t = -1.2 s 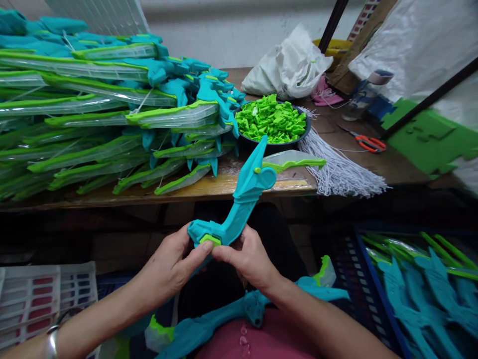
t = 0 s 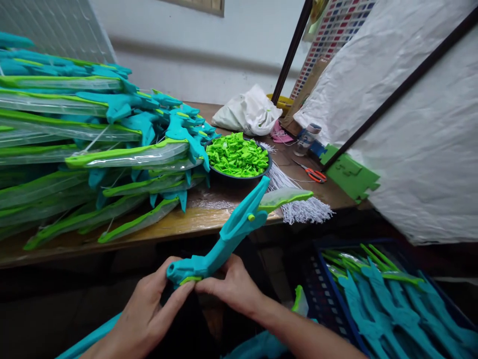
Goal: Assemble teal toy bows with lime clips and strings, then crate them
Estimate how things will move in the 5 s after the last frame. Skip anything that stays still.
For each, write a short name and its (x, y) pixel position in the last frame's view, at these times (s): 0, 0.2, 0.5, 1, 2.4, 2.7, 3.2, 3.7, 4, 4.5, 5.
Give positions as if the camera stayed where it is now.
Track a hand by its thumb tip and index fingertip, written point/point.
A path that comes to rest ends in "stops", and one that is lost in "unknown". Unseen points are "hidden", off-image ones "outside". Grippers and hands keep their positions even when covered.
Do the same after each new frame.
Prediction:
teal toy bow: (188, 271) (184, 272) (180, 272) (173, 273) (179, 246) (185, 247) (193, 252) (193, 259) (195, 260) (197, 266) (177, 282)
lime clip: hidden hidden hidden hidden (249, 152) (215, 224) (201, 256) (199, 260) (202, 263) (200, 267) (178, 287)
right hand: (192, 286)/(194, 270) (235, 202)/(235, 205) (243, 154)/(242, 156) unknown

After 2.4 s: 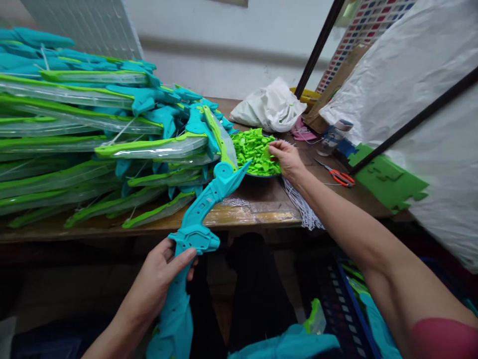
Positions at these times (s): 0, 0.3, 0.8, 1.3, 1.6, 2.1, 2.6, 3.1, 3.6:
teal toy bow: (194, 240) (199, 242) (207, 248) (207, 255) (209, 257) (210, 262) (191, 275) (204, 268) (235, 259)
lime clip: (270, 150) (231, 223) (215, 254) (213, 258) (216, 260) (213, 263) (191, 280) (204, 271) (235, 258)
left hand: (199, 245)/(193, 250) (204, 248)/(199, 246) (214, 255)/(212, 250) (217, 259)/(213, 257) (211, 260)/(207, 262) (213, 262)/(207, 269) (196, 289)/(186, 290) (208, 285)/(201, 278) (241, 281)/(238, 270)
right hand: (264, 148)/(268, 148) (236, 215)/(231, 215) (223, 252)/(215, 255) (220, 260)/(214, 261) (212, 266)/(218, 242) (211, 270)/(216, 259) (297, 223)/(293, 227) (299, 203)/(297, 209) (280, 246)/(276, 255)

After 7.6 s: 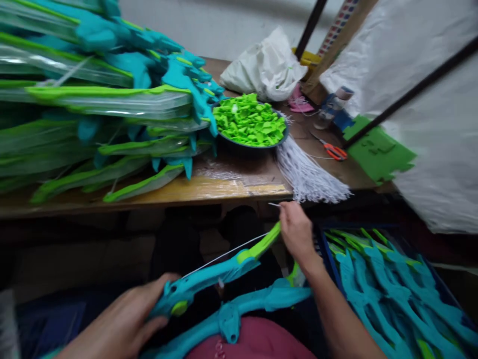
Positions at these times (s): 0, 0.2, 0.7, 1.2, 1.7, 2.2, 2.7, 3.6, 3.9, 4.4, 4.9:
teal toy bow: (178, 297) (201, 264) (206, 262) (211, 275) (178, 331) (154, 336) (143, 341) (189, 322) (160, 331) (143, 333) (148, 328)
lime clip: (179, 308) (201, 272) (207, 269) (212, 283) hidden hidden hidden hidden hidden hidden hidden
white string: (228, 252) (242, 235) (242, 228) (241, 220) (169, 323) (142, 342) (151, 342) (157, 285) (156, 281) (178, 269) (184, 271)
left hand: (174, 310)/(183, 276) (158, 266)/(172, 243) (58, 275)/(5, 280) outside/(40, 279) outside outside outside (11, 312)/(49, 285) (45, 309)/(46, 318) (59, 297)/(66, 301) (59, 302)/(72, 306)
right hand: (285, 209)/(277, 209) (301, 206)/(298, 208) unknown

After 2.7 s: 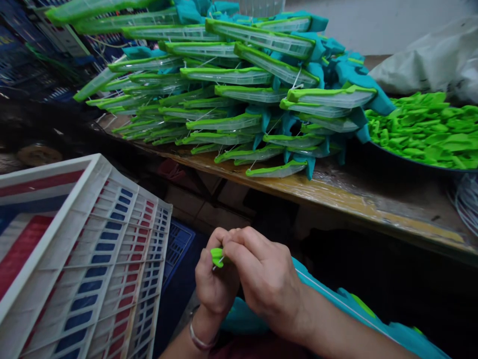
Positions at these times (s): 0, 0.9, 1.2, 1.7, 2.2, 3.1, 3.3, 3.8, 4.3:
teal toy bow: (321, 294) (341, 311) (320, 296) (301, 286) stops
white string: (336, 301) (361, 260) (348, 256) (345, 257) (348, 262) (349, 261) (348, 262) (349, 263) (357, 265)
left hand: (207, 245)/(228, 254) (222, 218)/(230, 213) (236, 226)/(235, 232) (240, 224)/(243, 229) (239, 227)/(242, 233) (247, 223)/(246, 230) (247, 223)/(245, 232) (249, 220)/(245, 234) (249, 219)/(246, 233)
right hand: (232, 255)/(222, 258) (260, 184)/(253, 194) (259, 195)/(254, 202) (243, 220)/(244, 225) (234, 225)/(247, 229) (252, 218)/(252, 225) (253, 221)/(249, 229) (265, 215)/(262, 227) (254, 224)/(251, 231)

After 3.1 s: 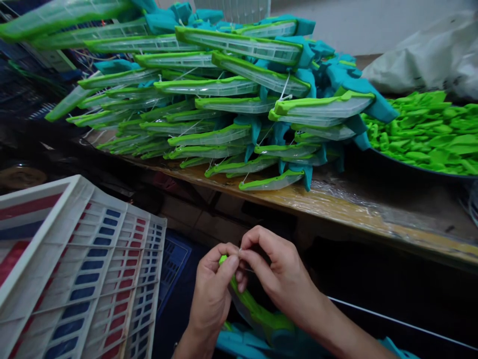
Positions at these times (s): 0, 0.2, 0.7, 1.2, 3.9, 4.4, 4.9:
teal toy bow: (240, 345) (240, 345) (240, 345) (240, 345) (240, 345) outside (299, 316)
white string: (362, 309) (361, 310) (362, 311) (373, 314) hidden hidden hidden
left hand: (239, 253)/(239, 259) (239, 253)/(238, 262) (241, 250)/(239, 264) (241, 248)/(239, 263) (297, 300)/(294, 282) outside/(318, 339) (279, 330)/(284, 300)
right hand: (244, 248)/(244, 257) (245, 252)/(240, 262) (258, 244)/(256, 260) (246, 255)/(243, 264) outside/(451, 250) outside/(477, 216) (433, 150)/(434, 150)

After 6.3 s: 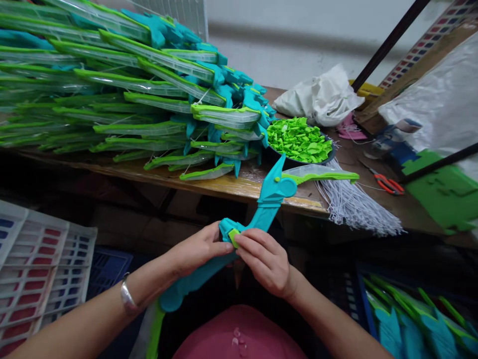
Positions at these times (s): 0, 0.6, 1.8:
lime clip: (235, 237) (237, 241) (220, 251)
left hand: (241, 248)/(238, 237) (243, 250)/(245, 241) (219, 252)/(219, 249)
right hand: (245, 257)/(233, 252) (250, 263)/(238, 257) (219, 256)/(226, 245)

